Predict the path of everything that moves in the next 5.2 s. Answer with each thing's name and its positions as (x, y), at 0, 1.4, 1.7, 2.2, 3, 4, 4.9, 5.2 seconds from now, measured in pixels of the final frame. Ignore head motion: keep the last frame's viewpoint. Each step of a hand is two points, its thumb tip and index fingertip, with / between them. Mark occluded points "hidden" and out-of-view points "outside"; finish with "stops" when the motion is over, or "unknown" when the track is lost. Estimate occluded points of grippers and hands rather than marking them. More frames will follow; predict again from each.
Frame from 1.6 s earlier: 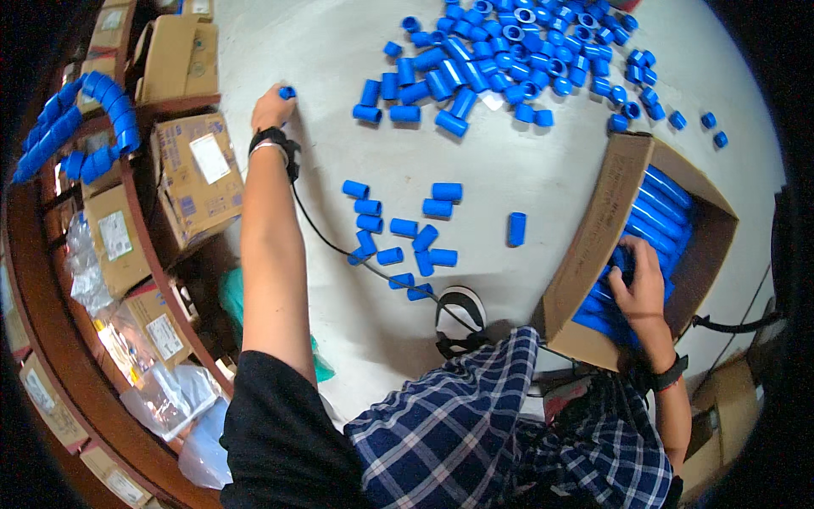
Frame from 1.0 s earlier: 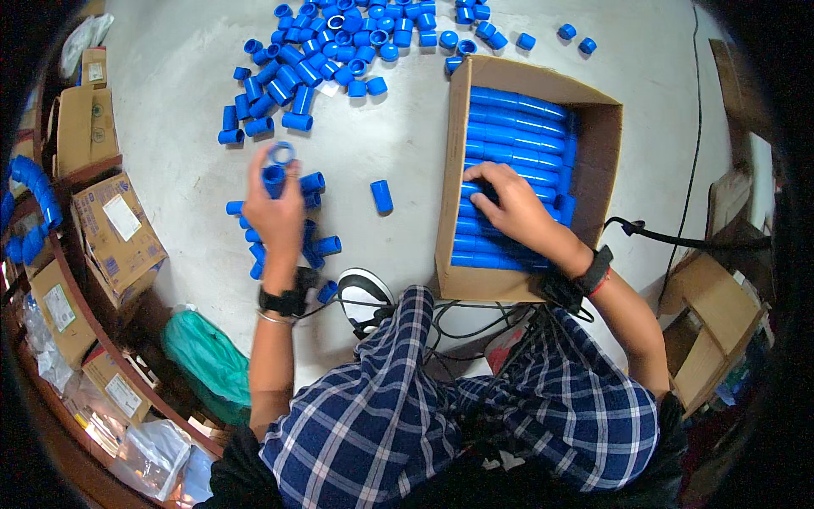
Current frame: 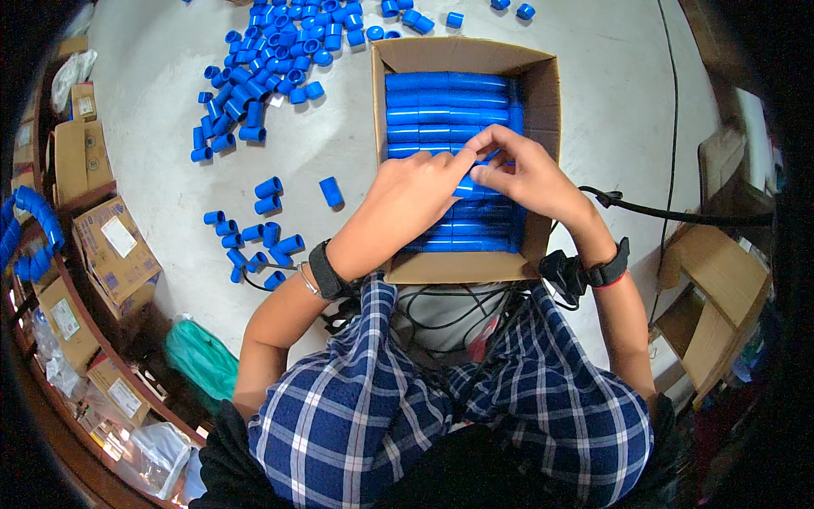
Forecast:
left hand: (453, 191)/(461, 158) (434, 194)/(432, 173) (448, 188)/(441, 156) (437, 188)/(454, 166) (434, 186)/(451, 169) (408, 114)/(440, 113) (278, 177)/(271, 154) (287, 199)/(278, 172)
right hand: (472, 169)/(472, 153) (474, 177)/(463, 163) (459, 187)/(455, 152) (510, 172)/(504, 153) (509, 172)/(497, 157) (430, 193)/(427, 137) (424, 145)/(420, 139) (427, 149)/(419, 142)

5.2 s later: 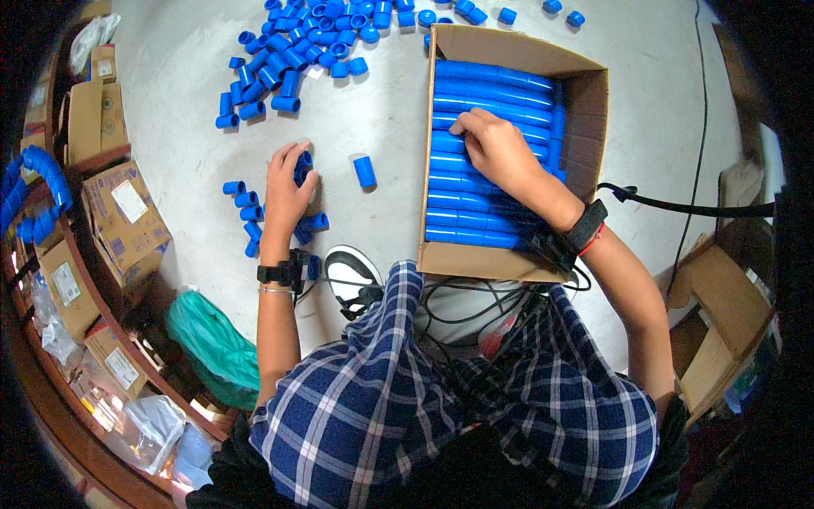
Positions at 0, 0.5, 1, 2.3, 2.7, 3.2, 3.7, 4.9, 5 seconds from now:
blue pipe coupling: (303, 163) (346, 139) (495, 133) hidden hidden hidden hidden hidden hidden
blue pipe coupling: (364, 172) (364, 172) (364, 172) (460, 156) (514, 146) (525, 135) hidden hidden hidden
left hand: (313, 175)/(307, 146) (355, 154)/(344, 119) (378, 145)/(385, 120) (420, 178)/(440, 148) (244, 149)/(232, 132) (247, 125)/(209, 117) (277, 97)/(243, 83) (256, 143)/(230, 130) (228, 167)/(202, 163)
right hand: (467, 138)/(459, 131) (459, 139)/(449, 112) (498, 140)/(492, 118) (461, 180)/(466, 144) (522, 156)/(526, 135) (518, 147)/(523, 126) (519, 141)/(522, 118) stops

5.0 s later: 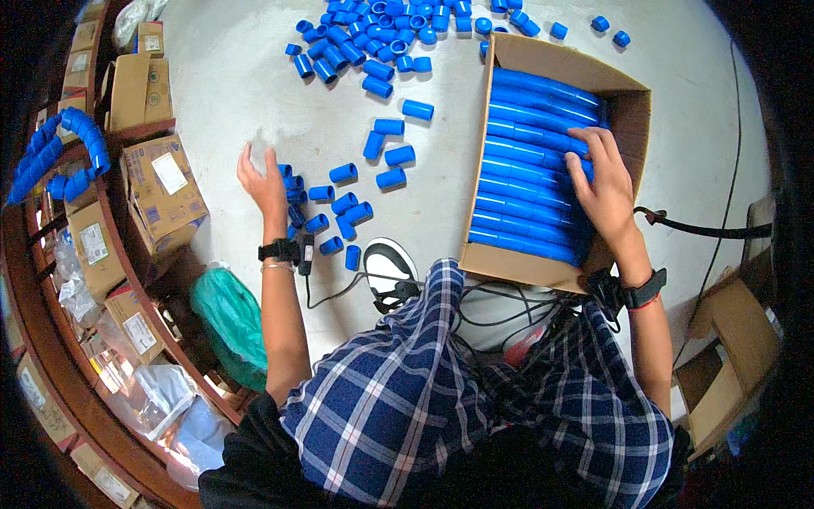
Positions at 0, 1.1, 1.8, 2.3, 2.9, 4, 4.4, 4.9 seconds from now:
handful of blue pipe couplings: hidden (344, 161) (343, 167) (347, 178) (477, 195) hidden hidden (555, 214)
left hand: (276, 150)/(249, 143) (378, 175)/(360, 163) (379, 184)/(350, 158) (356, 188)/(354, 167) (480, 229)/(499, 214) (536, 224)/(542, 213) (544, 228)/(547, 212) (553, 211)/(542, 196)
right hand: (571, 155)/(574, 131) (567, 154)/(566, 133) (574, 167)/(569, 148) (581, 160)/(575, 143) (506, 227)/(504, 169) (611, 174)/(600, 154) (593, 170)/(585, 149) (554, 182)/(542, 171)

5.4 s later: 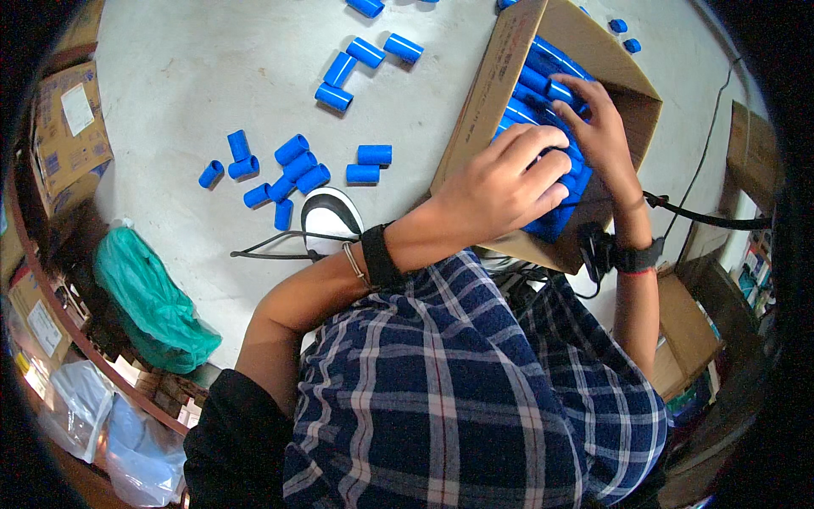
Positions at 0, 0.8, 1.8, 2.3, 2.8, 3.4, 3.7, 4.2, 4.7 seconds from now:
blue pipe coupling: (403, 47) (403, 47) (403, 47) (403, 47) (403, 47) (405, 57) (372, 33) (485, 72) (421, 57)
blue pipe coupling: (366, 52) (366, 52) (366, 52) (366, 52) (374, 52) (398, 74) (401, 76) (409, 81) (421, 89)
blue pipe coupling: (340, 69) (340, 69) (340, 69) hidden hidden (398, 115) (379, 92) (507, 172) (576, 111)
left hand: (561, 194)/(561, 172) (561, 216)/(566, 170) (435, 82)/(420, 43) (394, 63)/(357, 22) (416, 73)/(403, 36) (414, 73)/(413, 45) (380, 49)/(368, 25) (509, 85)/(493, 55) (453, 76)/(428, 34)
right hand: (553, 102)/(549, 76) (550, 102)/(543, 94) (548, 105)/(558, 80) (547, 104)/(543, 86) (549, 110)/(549, 83) (555, 111)/(554, 85) (556, 107)/(558, 77) (477, 172)/(492, 122) (579, 124)/(580, 98)

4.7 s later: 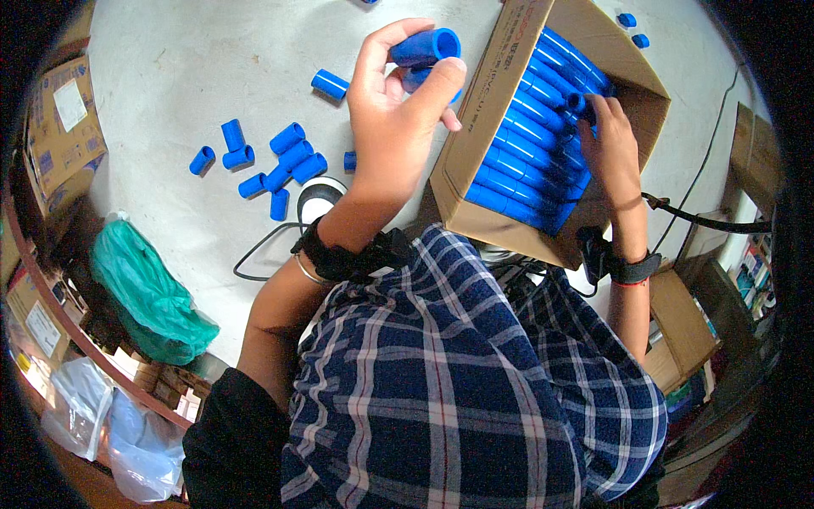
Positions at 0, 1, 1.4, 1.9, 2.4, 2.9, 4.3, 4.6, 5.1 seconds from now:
blue pipe coupling: (426, 48) (511, 139) (607, 97) (592, 125) hidden hidden hidden hidden hidden
blue pipe coupling: (425, 81) (476, 94) (491, 99) (480, 97) (518, 135) (618, 110) hidden hidden hidden
left hand: (458, 67)/(431, 22) (525, 154)/(550, 114) (520, 138)/(538, 119) (508, 130)/(518, 116) (525, 165)/(560, 145) (537, 199)/(580, 128) (509, 124)/(528, 89) (387, 74)/(386, 13) (369, 184)/(395, 111)
right hand: (584, 119)/(586, 92) (563, 121)/(549, 90) (596, 113)/(602, 83) (598, 132)/(591, 107) (585, 114)/(586, 83) (607, 120)/(609, 86) (613, 135)/(613, 131) (613, 115)/(609, 88) (601, 116)/(602, 90)

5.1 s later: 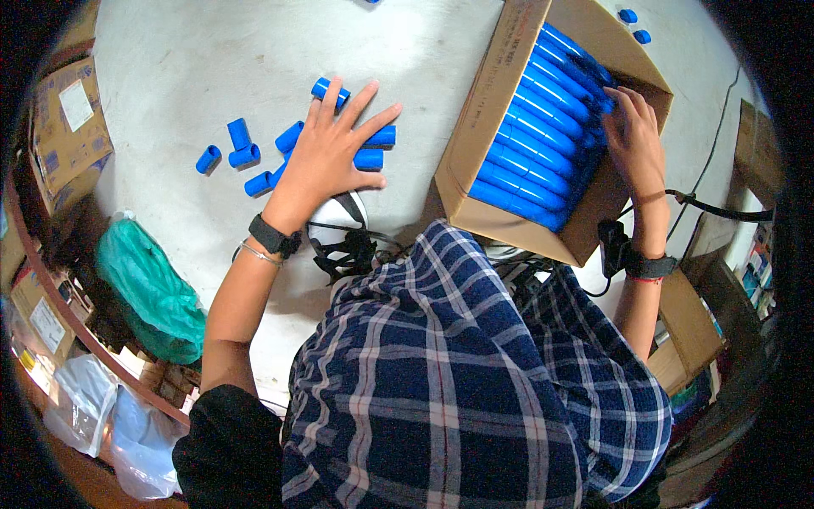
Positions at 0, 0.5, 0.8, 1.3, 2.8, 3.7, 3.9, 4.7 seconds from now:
blue pipe coupling: (331, 92) (348, 93) hidden hidden (485, 138) (459, 144) (467, 150) hidden
blue pipe coupling: (380, 135) (392, 125) (385, 93) (513, 192) hidden (587, 71) (571, 77) hidden
blue pipe coupling: (368, 159) (378, 143) (377, 129) (469, 199) (457, 73) (455, 82) (470, 89) (513, 120)
left hand: (375, 182)/(400, 110) (380, 146)/(392, 110) (396, 123)/(394, 86) (501, 216)/(523, 182) (477, 87)/(503, 105) (461, 89)/(496, 106) (469, 100)/(498, 113) (522, 142)/(507, 107)
right hand: (606, 114)/(607, 88) (596, 117)/(592, 89) (586, 120)/(582, 87) (516, 217)/(516, 160) (556, 62)/(561, 59) (603, 85)/(599, 81) (588, 79)/(589, 79) (560, 120)/(569, 105)

